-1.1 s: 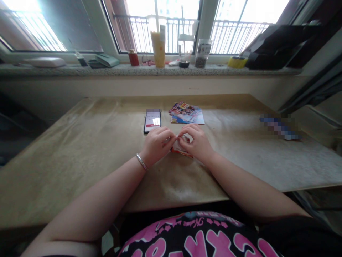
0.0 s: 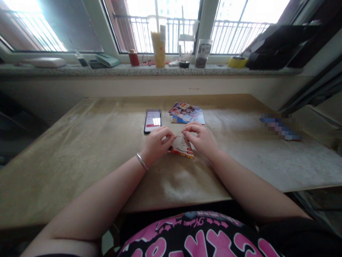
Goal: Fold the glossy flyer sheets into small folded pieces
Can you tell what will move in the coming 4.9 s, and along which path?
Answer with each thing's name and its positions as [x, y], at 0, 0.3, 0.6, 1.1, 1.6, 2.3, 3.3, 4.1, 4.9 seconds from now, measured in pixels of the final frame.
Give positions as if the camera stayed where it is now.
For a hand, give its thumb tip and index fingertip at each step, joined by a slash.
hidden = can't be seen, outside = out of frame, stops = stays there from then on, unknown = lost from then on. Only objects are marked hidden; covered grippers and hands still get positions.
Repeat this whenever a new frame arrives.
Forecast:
creased glossy flyer sheet: [181, 146] [179, 145] [180, 144] [175, 126] [174, 124] [175, 121] [179, 131] [178, 137] [177, 139]
left hand: [175, 136]/[172, 140] [175, 136]/[172, 141] [175, 136]/[171, 141] [175, 135]/[173, 138] [178, 137]/[175, 140] [170, 132]/[173, 133] [171, 138]/[172, 138] [175, 150]/[180, 148] [176, 152]/[177, 152]
right hand: [184, 132]/[183, 134] [181, 136]/[180, 137] [182, 133]/[181, 136] [181, 135]/[183, 136] [183, 135]/[184, 137] [184, 132]/[187, 124] [186, 132]/[189, 129] [189, 143]/[188, 145] [187, 148]/[183, 148]

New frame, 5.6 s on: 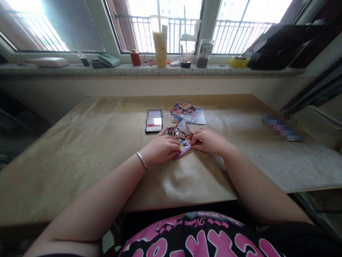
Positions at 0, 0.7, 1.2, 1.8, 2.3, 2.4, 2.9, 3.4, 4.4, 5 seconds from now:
left hand: [178, 152]/[181, 154] [178, 152]/[181, 152] [179, 152]/[183, 151] [185, 159]/[185, 152] [184, 155]/[184, 152] stops
right hand: [193, 147]/[192, 147] [188, 141]/[186, 141] [187, 137]/[186, 136] [192, 138]/[188, 140] [189, 141]/[186, 142] [189, 140]/[187, 141] [187, 137]/[186, 137] [192, 134]/[191, 137] [194, 135]/[193, 138] [191, 133]/[191, 135]

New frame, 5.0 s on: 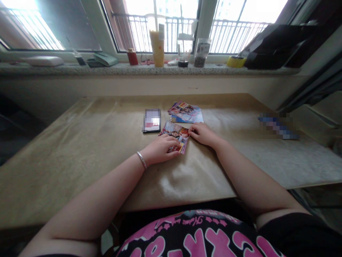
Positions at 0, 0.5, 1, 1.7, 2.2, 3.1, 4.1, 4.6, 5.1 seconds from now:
left hand: [180, 154]/[181, 149] [178, 151]/[179, 150] [179, 148]/[179, 150] [177, 153]/[180, 156] [178, 153]/[182, 156] [178, 153]/[180, 146] [179, 157]/[177, 123] [181, 157]/[174, 120] [179, 155]/[172, 119]
right hand: [189, 132]/[188, 134] [189, 135]/[188, 137] [184, 135]/[188, 136] [182, 136]/[182, 134] [182, 136]/[179, 134] [182, 136]/[185, 136] [181, 133]/[179, 133] [184, 136]/[177, 135] [182, 144]/[179, 142]

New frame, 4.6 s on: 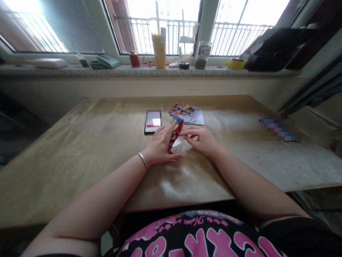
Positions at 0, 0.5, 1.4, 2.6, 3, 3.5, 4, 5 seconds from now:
creased glossy flyer sheet: [176, 138] [175, 140] [176, 141] [174, 134] [174, 133] [176, 133] stops
left hand: [182, 158]/[176, 121] [181, 156]/[174, 120] [181, 150]/[176, 121] [179, 138]/[177, 130] [177, 136]/[176, 130] [177, 136]/[176, 133] [177, 135]/[175, 132] [176, 136]/[174, 135]
right hand: [185, 137]/[179, 136] [183, 145]/[180, 143] [181, 145]/[181, 146] [182, 135]/[182, 137] [182, 135]/[181, 136] [180, 135]/[181, 131] [181, 135]/[181, 133] [183, 136]/[181, 134]

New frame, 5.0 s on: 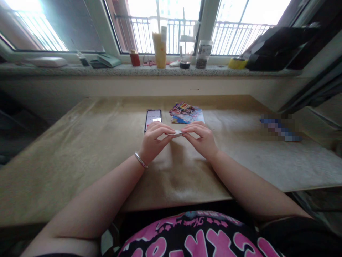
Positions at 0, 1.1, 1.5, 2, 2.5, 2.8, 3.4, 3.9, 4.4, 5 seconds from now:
left hand: [177, 136]/[174, 135] [175, 134]/[174, 135] [177, 136]/[175, 137] [178, 138]/[175, 139] [177, 137]/[174, 142] [177, 137]/[173, 142] [179, 139]/[173, 141] [174, 134]/[170, 138] [176, 135]/[173, 138] [175, 136]/[174, 138]
right hand: [183, 135]/[181, 133] [183, 133]/[183, 135] [181, 135]/[181, 138] [180, 137]/[180, 139] [181, 139]/[179, 140] [183, 137]/[182, 138] [183, 137]/[182, 139] [186, 134]/[185, 134] [185, 134]/[184, 136] [184, 136]/[183, 138]

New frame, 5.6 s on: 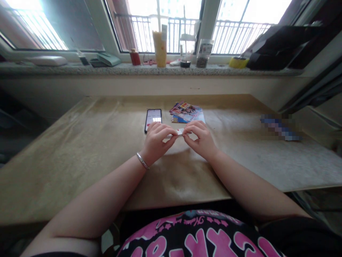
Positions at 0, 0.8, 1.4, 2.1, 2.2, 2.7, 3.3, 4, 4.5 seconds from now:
creased glossy flyer sheet: [180, 132] [179, 129] [177, 125] [178, 127] stops
left hand: [177, 135]/[175, 136] [169, 129]/[171, 127] [170, 131]/[170, 131] [171, 131]/[163, 123] [172, 132]/[165, 123] [172, 133]/[169, 129] [178, 137]/[178, 130] [179, 139]/[178, 129] [180, 141]/[178, 131]
right hand: [185, 134]/[183, 136] [186, 131]/[186, 129] [186, 130]/[190, 129] [185, 132]/[191, 130] [186, 131]/[192, 129] [185, 132]/[188, 129] [181, 135]/[184, 133] [178, 137]/[181, 135] [176, 140]/[180, 134]

